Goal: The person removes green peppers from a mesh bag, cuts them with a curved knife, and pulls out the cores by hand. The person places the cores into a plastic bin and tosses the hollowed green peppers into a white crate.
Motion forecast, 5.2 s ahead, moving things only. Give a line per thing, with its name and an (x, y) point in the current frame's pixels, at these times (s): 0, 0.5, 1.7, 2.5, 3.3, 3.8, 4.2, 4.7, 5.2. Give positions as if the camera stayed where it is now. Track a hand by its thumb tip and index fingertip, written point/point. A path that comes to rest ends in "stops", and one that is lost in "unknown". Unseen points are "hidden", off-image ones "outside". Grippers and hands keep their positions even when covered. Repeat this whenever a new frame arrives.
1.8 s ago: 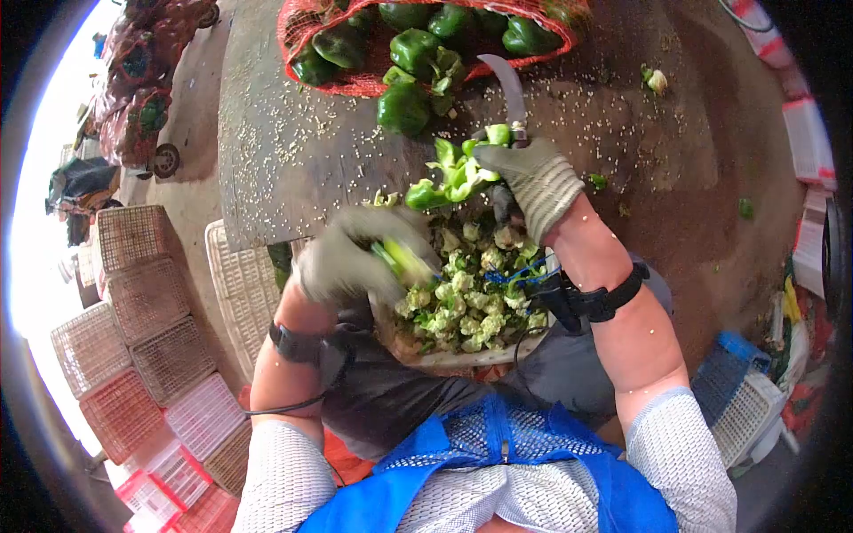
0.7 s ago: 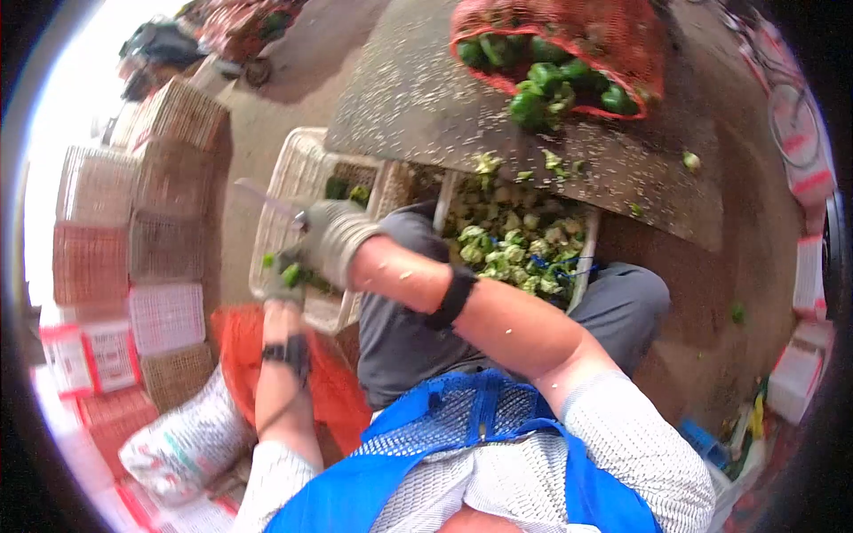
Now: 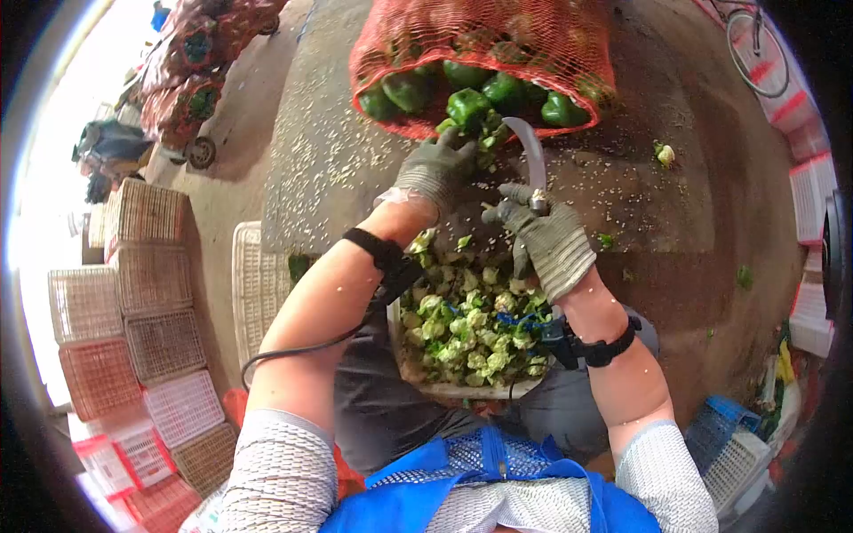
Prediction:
curved knife: (534, 167) (510, 194) (494, 177) (489, 185) (470, 236) (480, 237) (497, 202) (506, 212) (397, 299)
green pepper: (453, 136) (446, 198) (453, 205) (461, 224) (446, 283) (473, 275) (470, 260) (478, 259) (296, 335)
left hand: (473, 178)/(471, 143) (412, 162)/(465, 180) (419, 159)/(456, 176) (427, 172)/(467, 189) (315, 314)/(293, 268) (467, 306)/(467, 280) (451, 228)/(471, 250) (454, 303)/(456, 242) (320, 366)/(293, 334)
right hand: (504, 207)/(501, 198) (498, 234)/(505, 221) (462, 230)/(479, 205) (462, 239)/(469, 218) (441, 299)/(433, 275) (460, 294)/(469, 267) (465, 258)/(474, 244) (462, 273)/(474, 247) (392, 360)/(393, 303)

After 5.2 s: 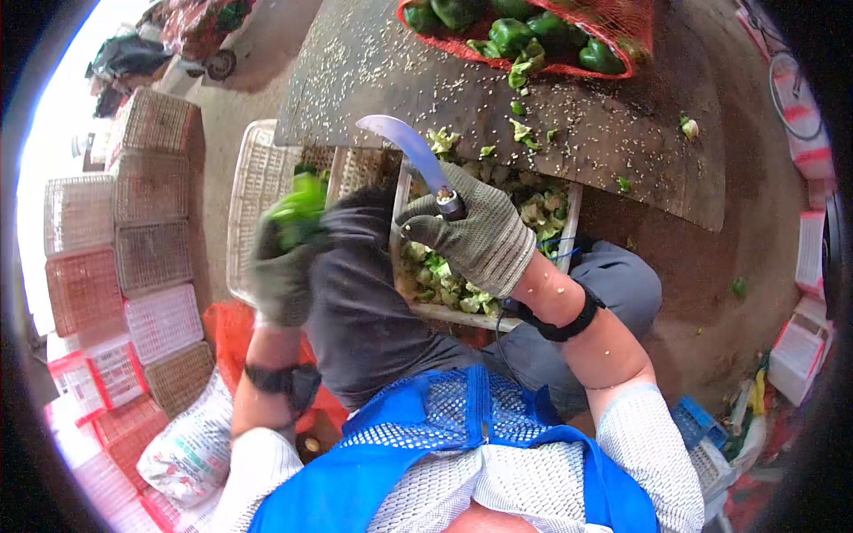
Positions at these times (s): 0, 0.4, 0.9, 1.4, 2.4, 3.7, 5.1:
curved knife: (424, 163) (638, 114) (623, 109) (615, 113) (481, 125) (547, 151) (537, 128)
green pepper: (510, 36) (510, 36) (511, 24) (468, 37) (443, 44) (513, 190) (485, 164)
left hand: (320, 237)/(298, 199) (354, 135)/(338, 106) (538, 46)/(544, 38) (495, 50)/(491, 27) (423, 20)/(437, 23) (509, 215)/(510, 194) (482, 171)/(494, 134)
right hand: (407, 226)/(417, 172) (592, 136)/(582, 124) (592, 131)/(586, 122) (590, 139)/(584, 130) (475, 162)/(481, 142) (492, 210)/(514, 171) (496, 176)/(515, 135)

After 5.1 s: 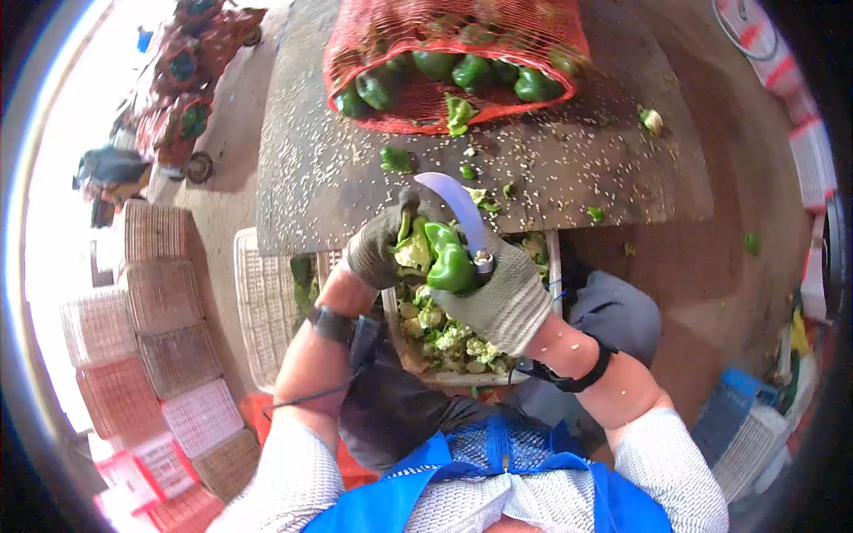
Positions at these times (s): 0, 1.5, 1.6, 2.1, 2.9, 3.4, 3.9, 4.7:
curved knife: (468, 220) (285, 306) (312, 292) (407, 205) (467, 194) (442, 202) (459, 206) (434, 233)
green pepper: (437, 256) (248, 341) (260, 344) (367, 245) (456, 245) (430, 226) (453, 231) (432, 272)
left hand: (433, 269)/(435, 228) (232, 335)/(239, 327) (245, 332)/(251, 331) (316, 239)/(345, 212) (438, 280)/(438, 241) (441, 259)/(430, 227) (460, 262)/(460, 240) (427, 319)/(447, 300)
right hand: (437, 284)/(448, 234) (295, 366)/(293, 326) (316, 354)/(321, 315) (370, 285)/(381, 231) (445, 241)/(441, 233) (414, 256)/(429, 218) (436, 266)/(454, 244) (423, 290)/(430, 286)

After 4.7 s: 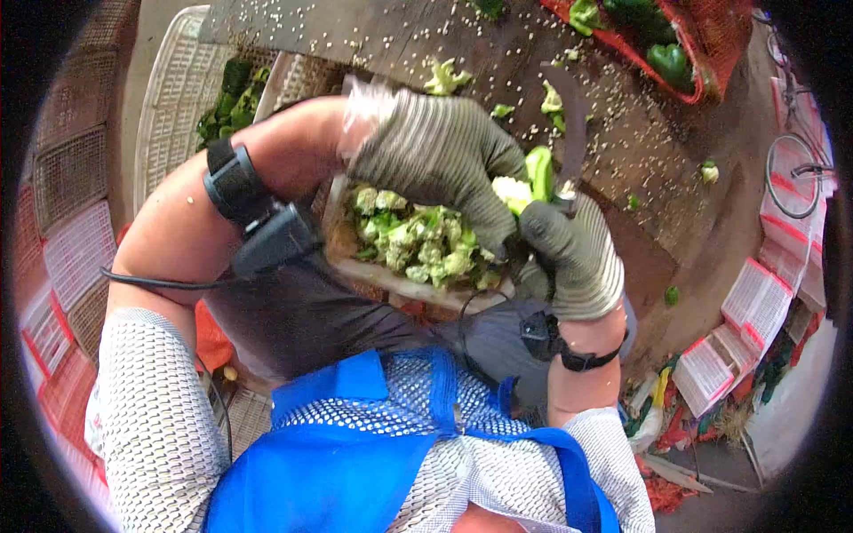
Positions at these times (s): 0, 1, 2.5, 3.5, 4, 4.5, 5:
curved knife: (573, 140) hidden (733, 219) (728, 215) (674, 150) (644, 155) (638, 145)
green pepper: (528, 184) (582, 235) hidden hidden hidden hidden hidden
left hand: (498, 254)/(513, 228) (488, 258)/(523, 167) (589, 30)/(594, 26) (406, 40)/(416, 5) outside outside outside
right hand: (521, 212)/(496, 194) (640, 226)/(580, 185) (720, 221)/(688, 189) (697, 227)/(667, 192) (647, 153)/(619, 139) (622, 171)/(589, 154) (604, 165)/(573, 160)

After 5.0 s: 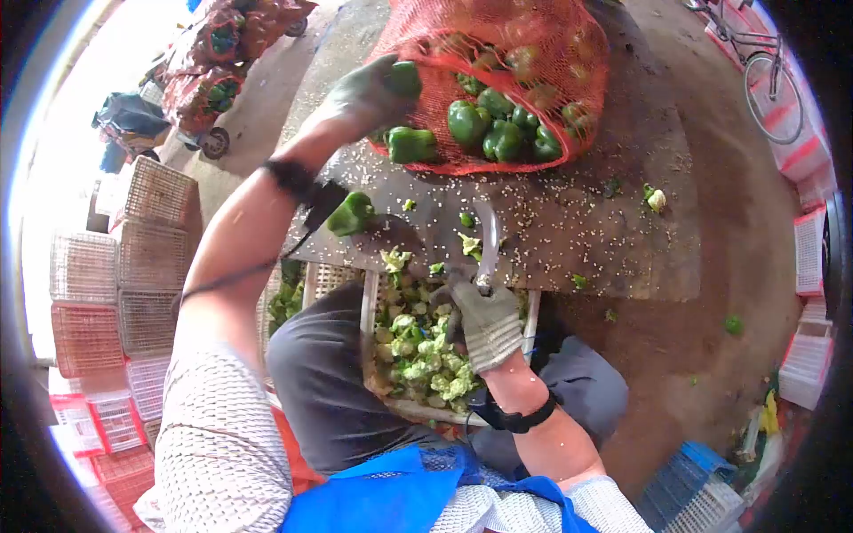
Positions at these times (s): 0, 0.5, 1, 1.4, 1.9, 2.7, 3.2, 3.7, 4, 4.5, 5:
curved knife: (488, 249) (448, 277) (405, 280) (413, 281) (460, 255) (488, 249) (506, 246) (489, 255) (480, 260) (468, 266) (466, 271)
large green pepper: (401, 83) (399, 247) (380, 220) (395, 230) (376, 245) (412, 284) (453, 285) (450, 278) (442, 289) (443, 291) (445, 301)
green pepper half: hidden hidden hidden hidden hidden (383, 270) (312, 212) stops
left hand: (411, 102)/(410, 85) (413, 276)/(384, 207) (404, 247)/(401, 220) (378, 203)/(402, 204) (373, 229)/(384, 217) (346, 239)/(388, 227) (293, 195)/(295, 193) (439, 347)/(442, 288) (407, 351)/(432, 286) (436, 332)/(438, 306) (433, 344)/(445, 318)
right hand: (454, 279)/(446, 285) (427, 310)/(433, 303) (403, 295)/(409, 291) (409, 301)/(417, 296) (412, 300)/(430, 267) (440, 314)/(425, 281) (474, 300)/(459, 284) (467, 283)/(452, 272) (453, 280)/(444, 283) (436, 292)/(435, 297) (434, 315)/(440, 310)

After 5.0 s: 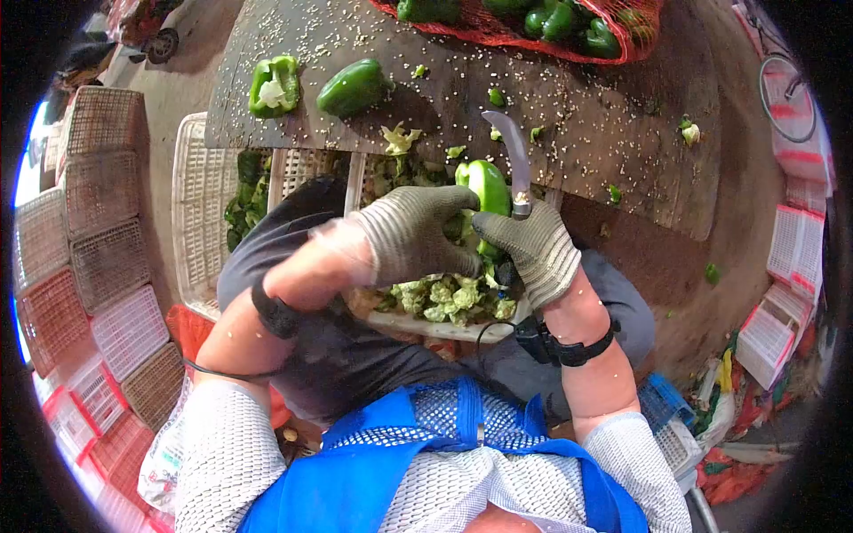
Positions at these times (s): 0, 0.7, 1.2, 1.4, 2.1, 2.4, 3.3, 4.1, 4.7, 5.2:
curved knife: (517, 163) (520, 168) (534, 192) (539, 201) (556, 220) (568, 233) (533, 169) (573, 138) (584, 103) (552, 191)
large green pepper: (485, 200) (459, 223) (493, 232) (480, 231) (483, 243) (234, 289) hidden hidden hidden hidden
green pepper half: (275, 87) (275, 87) (275, 87) (275, 87) (275, 87) (275, 87) (250, 99) (500, 164) (519, 119) (306, 236)
left hand: (468, 257)/(481, 222) (443, 290)/(456, 275) (475, 324)/(483, 269) (466, 293)/(458, 265) (431, 305)/(432, 262) (271, 333)/(238, 318) (278, 117)/(267, 108) (473, 165)/(507, 177) (438, 110)/(441, 90) (317, 315)/(296, 299)
right hand: (473, 218)/(474, 210) (469, 239)/(459, 210) (507, 256)/(489, 231) (484, 264)/(470, 238) (521, 252)/(496, 244) (526, 299)/(458, 262) (491, 221)/(476, 198) (523, 193)/(509, 131) (561, 135)/(520, 130) (503, 247)/(455, 214)

